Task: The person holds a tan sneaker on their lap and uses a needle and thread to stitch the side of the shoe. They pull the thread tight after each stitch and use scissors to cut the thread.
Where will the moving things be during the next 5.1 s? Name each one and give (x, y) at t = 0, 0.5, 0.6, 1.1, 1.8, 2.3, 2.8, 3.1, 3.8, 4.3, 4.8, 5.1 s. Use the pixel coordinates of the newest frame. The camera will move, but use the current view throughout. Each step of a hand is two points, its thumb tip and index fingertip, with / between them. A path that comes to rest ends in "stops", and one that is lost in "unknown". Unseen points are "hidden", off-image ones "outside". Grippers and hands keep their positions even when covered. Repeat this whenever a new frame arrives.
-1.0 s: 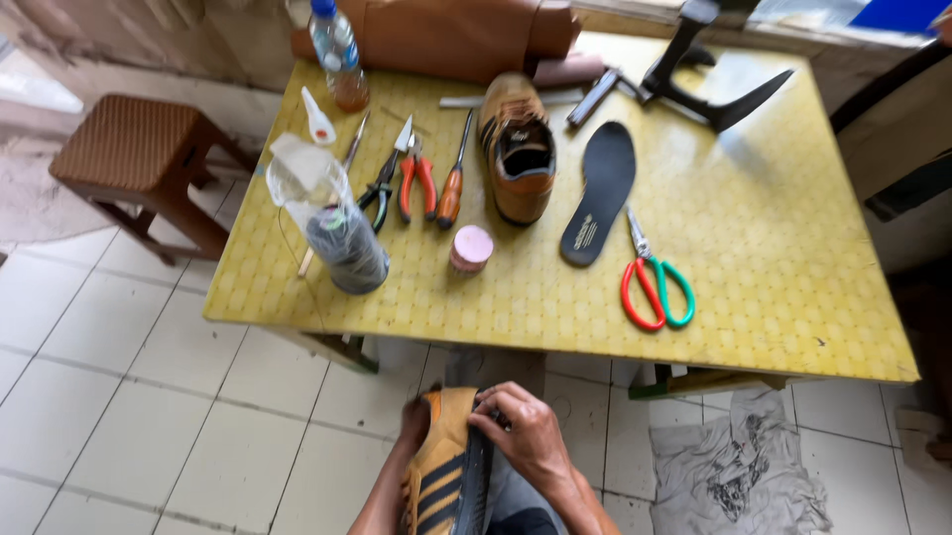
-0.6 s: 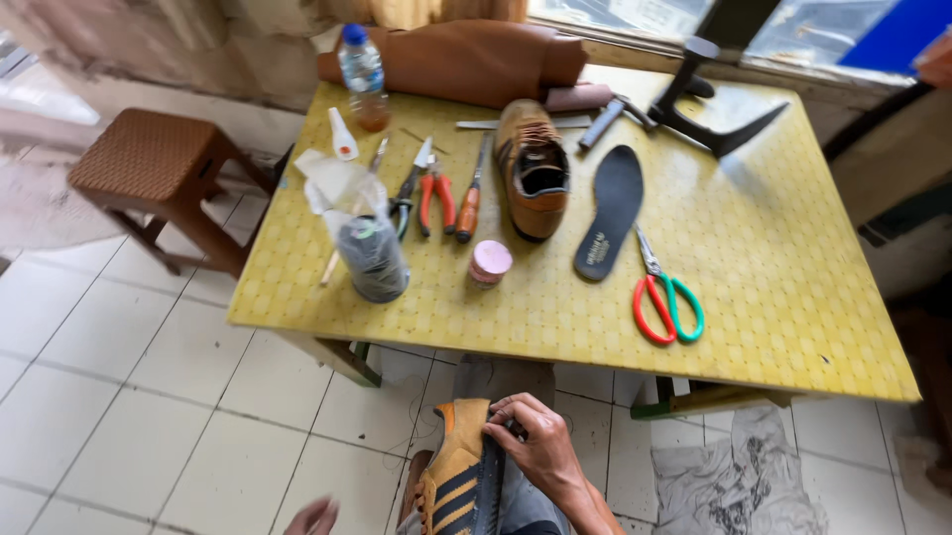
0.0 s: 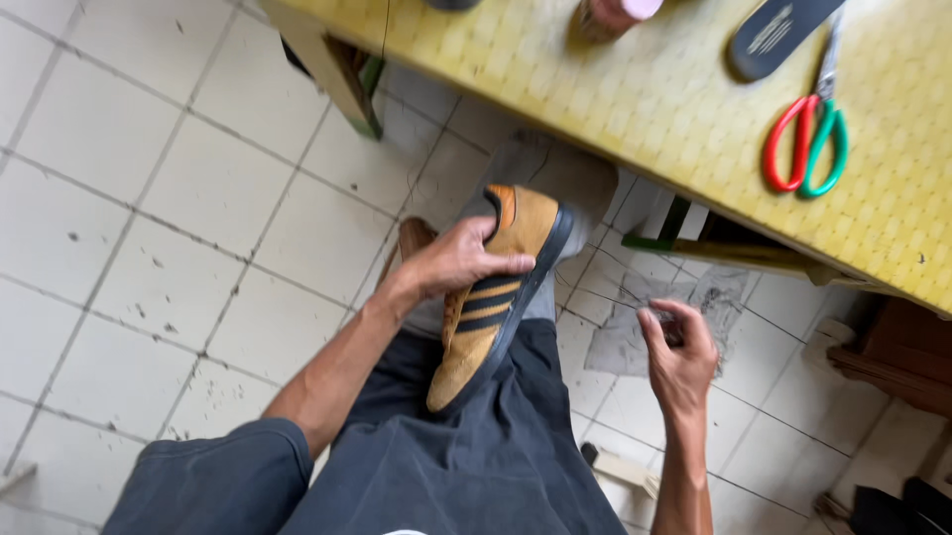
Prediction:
tan sneaker with black stripes: (491, 302) (501, 297) (507, 302) (496, 298) (497, 293) (507, 287) (509, 276) (508, 277) (523, 280) (520, 272) (515, 276) (516, 287)
stitching awl needle: (666, 325) (640, 405) (637, 350) (560, 273) (560, 269) (564, 267) (555, 256) (555, 256) (570, 269) (563, 257) stops
left hand: (541, 265)/(528, 254) (536, 270)/(541, 257) (542, 268)/(549, 256) (531, 267)/(536, 253) (532, 264)/(537, 250) (534, 267)/(540, 252) (523, 258)/(532, 249) (524, 259)/(531, 250) (544, 266)/(542, 263) (543, 257)/(542, 249) (536, 259)/(539, 248) (536, 269)/(541, 257)
right hand: (639, 314)/(654, 303) (633, 413)/(637, 396) (628, 368)/(633, 341) (565, 297)/(560, 269) (566, 289)/(560, 267) (578, 283)/(574, 275) (568, 274)/(558, 257) (571, 273)/(560, 260) (585, 277)/(589, 280) (579, 263)/(576, 268) (570, 261)/(568, 262) (564, 265)/(567, 268)

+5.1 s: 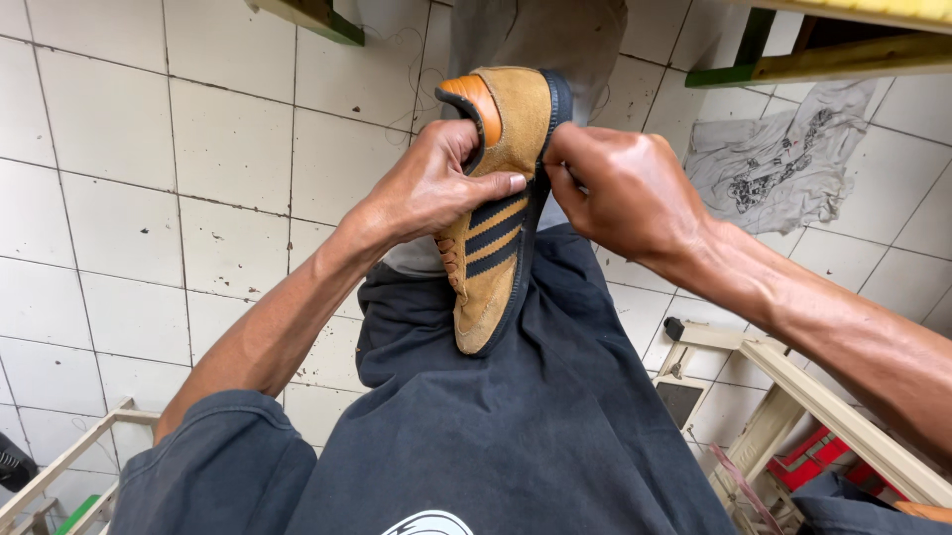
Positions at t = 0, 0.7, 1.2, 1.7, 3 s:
tan sneaker with black stripes: (503, 208) (498, 215) (508, 208) (506, 213) (522, 212)
stitching awl needle: (548, 153) (560, 160) (568, 159) (570, 164) (585, 168)
left hand: (523, 180)/(528, 159) (507, 198)/(489, 159) (394, 147)/(374, 146) (478, 135)/(487, 127) (509, 162)/(536, 166)
right hand: (561, 162)/(563, 167) (567, 163)/(566, 157) (576, 168)/(585, 162) (574, 179)/(581, 163) (574, 180)/(590, 160)

